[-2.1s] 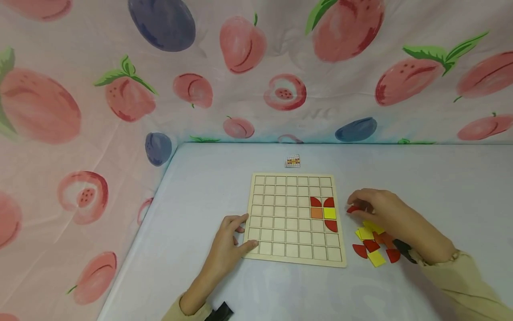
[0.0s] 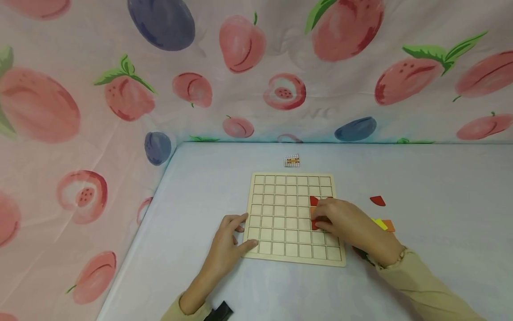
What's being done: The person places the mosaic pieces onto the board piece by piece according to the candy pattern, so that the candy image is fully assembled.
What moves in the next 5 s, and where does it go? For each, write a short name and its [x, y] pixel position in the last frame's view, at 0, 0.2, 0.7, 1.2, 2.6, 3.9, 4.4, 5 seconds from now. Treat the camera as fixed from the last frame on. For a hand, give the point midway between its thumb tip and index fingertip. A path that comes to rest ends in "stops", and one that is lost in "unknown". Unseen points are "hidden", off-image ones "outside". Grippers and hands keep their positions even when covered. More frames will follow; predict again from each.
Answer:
yellow square tile: hidden hidden hidden hidden [364, 230] [338, 216] [322, 207] [308, 202]
right hand: [315, 226] [316, 225] [322, 221] [338, 221] [356, 234] [335, 219] [322, 207] [307, 200]

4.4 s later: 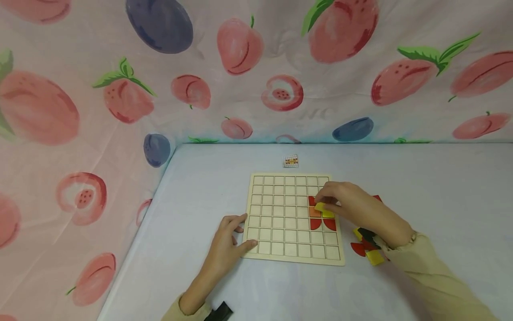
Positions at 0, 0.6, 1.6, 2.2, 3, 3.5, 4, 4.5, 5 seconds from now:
yellow square tile: [321, 207] [306, 202] [302, 201] stops
right hand: [320, 207] [305, 200] [299, 198] [300, 199] [311, 198] [328, 204] [345, 209] [360, 220] [373, 231]

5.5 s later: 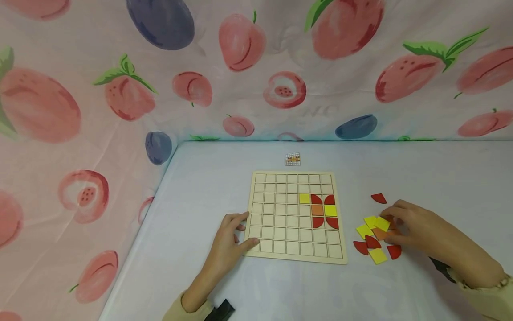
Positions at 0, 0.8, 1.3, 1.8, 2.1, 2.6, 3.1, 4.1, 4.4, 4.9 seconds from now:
orange square tile: [391, 226] [392, 224] [389, 226] [386, 223] [374, 218] [355, 213] [339, 210] [308, 209] stops
right hand: [382, 231] [388, 230] [387, 232] [384, 228] [374, 223] [354, 217] [339, 215] [309, 210] [306, 211] [305, 211]

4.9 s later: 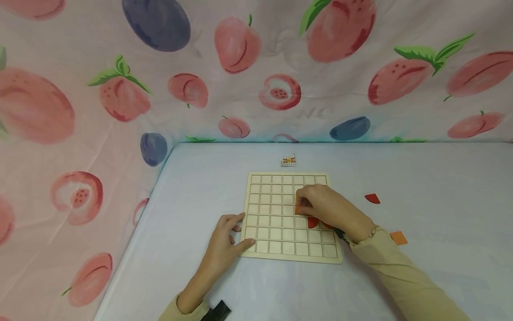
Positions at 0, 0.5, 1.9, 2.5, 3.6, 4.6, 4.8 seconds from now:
right hand: [300, 211] [300, 212] [316, 214] [342, 218] [386, 236] [394, 242] [386, 238]

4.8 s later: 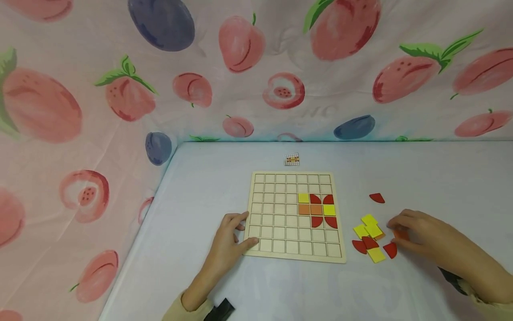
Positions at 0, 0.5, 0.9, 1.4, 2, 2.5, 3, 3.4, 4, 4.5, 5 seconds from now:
yellow square tile: [374, 230] [374, 230] [375, 233] [375, 233] [356, 227] [333, 220] [319, 219] [315, 218] [306, 219] stops
right hand: [391, 238] [374, 236] [373, 238] [373, 238] [355, 232] [334, 225] [320, 223] [315, 221] [308, 221] stops

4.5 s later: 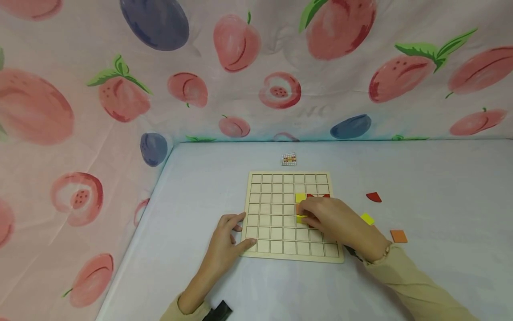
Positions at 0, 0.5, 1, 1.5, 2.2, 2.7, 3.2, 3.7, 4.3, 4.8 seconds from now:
right hand: [303, 220] [305, 220] [303, 221] [305, 220] [321, 220] [335, 222] [345, 225] [355, 226] [362, 225] [365, 226]

